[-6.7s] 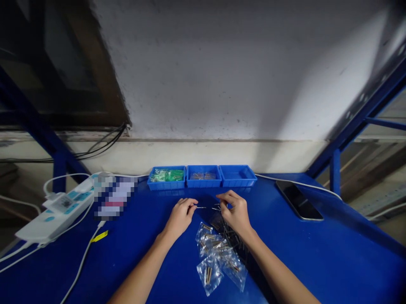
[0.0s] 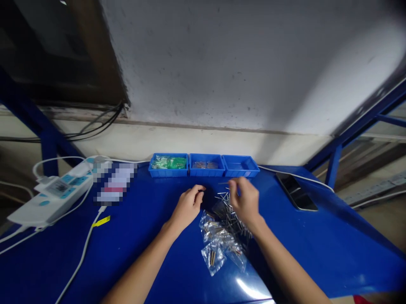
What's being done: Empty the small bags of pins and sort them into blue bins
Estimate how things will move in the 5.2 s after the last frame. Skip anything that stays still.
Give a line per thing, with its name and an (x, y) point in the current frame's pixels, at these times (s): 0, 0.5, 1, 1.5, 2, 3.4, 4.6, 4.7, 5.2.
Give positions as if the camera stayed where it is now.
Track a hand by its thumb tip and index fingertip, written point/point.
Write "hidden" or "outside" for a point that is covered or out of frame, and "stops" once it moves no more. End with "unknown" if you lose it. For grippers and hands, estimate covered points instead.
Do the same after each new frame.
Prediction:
small clear plastic pin bag: (218, 208) (210, 205) (210, 199) (210, 197) (209, 191) (204, 204) (205, 191) stops
left hand: (202, 194)/(207, 192) (207, 201)/(205, 202) (207, 195)/(207, 188) (203, 204)/(211, 201) (204, 192)/(205, 192) (202, 198)/(203, 192) (205, 194)/(205, 182) (203, 195)/(203, 179) (193, 182)/(203, 196)
right hand: (231, 182)/(229, 186) (223, 189)/(221, 187) (213, 196)/(213, 196) (218, 194)/(218, 192) (218, 196)/(212, 193) (216, 194)/(214, 189) (211, 195)/(210, 201) (211, 196)/(209, 202) (215, 196)/(211, 198)

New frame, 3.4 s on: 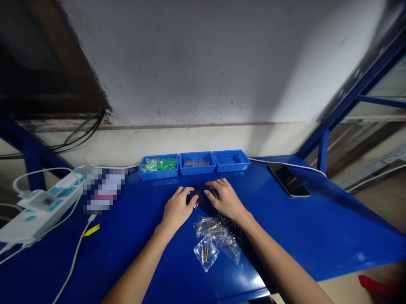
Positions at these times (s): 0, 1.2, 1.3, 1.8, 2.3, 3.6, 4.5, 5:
small clear plastic pin bag: (196, 203) (194, 189) (194, 189) (192, 190) (197, 193) (202, 188) hidden hidden
left hand: (194, 197)/(194, 191) (194, 192)/(194, 180) (193, 193)/(191, 177) (182, 182)/(194, 195) (191, 191)/(196, 191) (194, 196)/(200, 185) (203, 206)/(203, 201) (199, 201)/(200, 200)
right hand: (206, 191)/(204, 186) (200, 192)/(200, 199) (199, 193)/(199, 199) (203, 192)/(200, 195) (203, 185)/(198, 195) (209, 183)/(208, 185) (214, 181)/(213, 179) (208, 187)/(206, 185)

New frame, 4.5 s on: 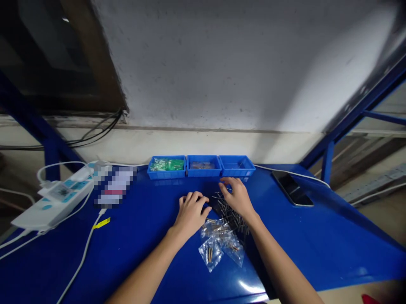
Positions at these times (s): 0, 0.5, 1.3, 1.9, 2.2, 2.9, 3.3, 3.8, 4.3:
left hand: (210, 208)/(210, 203) (206, 203)/(207, 202) (205, 203)/(206, 203) (208, 198)/(207, 204) (207, 197)/(206, 202) (208, 197)/(208, 199) (208, 197)/(208, 199) (207, 196)/(206, 200) (205, 193)/(205, 199)
right hand: (222, 184)/(220, 182) (215, 190)/(213, 188) (217, 205)/(212, 206) (213, 192)/(211, 192) (213, 193)/(211, 198) stops

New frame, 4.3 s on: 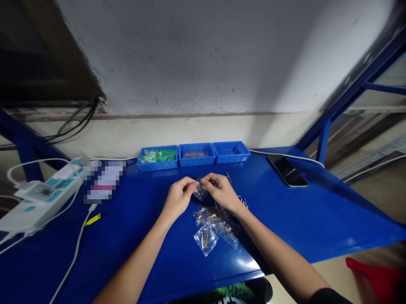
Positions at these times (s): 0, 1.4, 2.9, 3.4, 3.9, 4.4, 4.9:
thin silver pin: hidden hidden hidden (207, 185) (197, 187) (195, 187) (197, 182)
left hand: (196, 182)/(197, 187) (197, 183)/(199, 182) (209, 177)/(209, 172) (203, 185)/(206, 187) (192, 186)/(196, 185) (189, 186)/(194, 186) (191, 185)/(195, 182)
right hand: (202, 180)/(202, 187) (202, 176)/(203, 185) (225, 168)/(221, 164) (211, 177)/(209, 176) (202, 187)/(200, 190) (201, 187)/(197, 190) (202, 180)/(201, 183)

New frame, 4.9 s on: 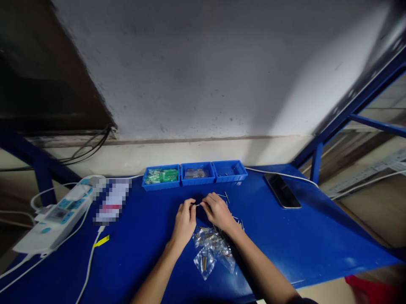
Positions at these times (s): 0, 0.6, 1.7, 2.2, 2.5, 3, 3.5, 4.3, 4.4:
left hand: (193, 208)/(196, 204) (206, 206)/(207, 208) (199, 200)/(201, 206) (198, 200)/(200, 209) (198, 201)/(199, 213) (199, 202)/(200, 212) (203, 203)/(201, 214) stops
right hand: (203, 203)/(202, 206) (242, 181)/(240, 179) (208, 199)/(204, 194) stops

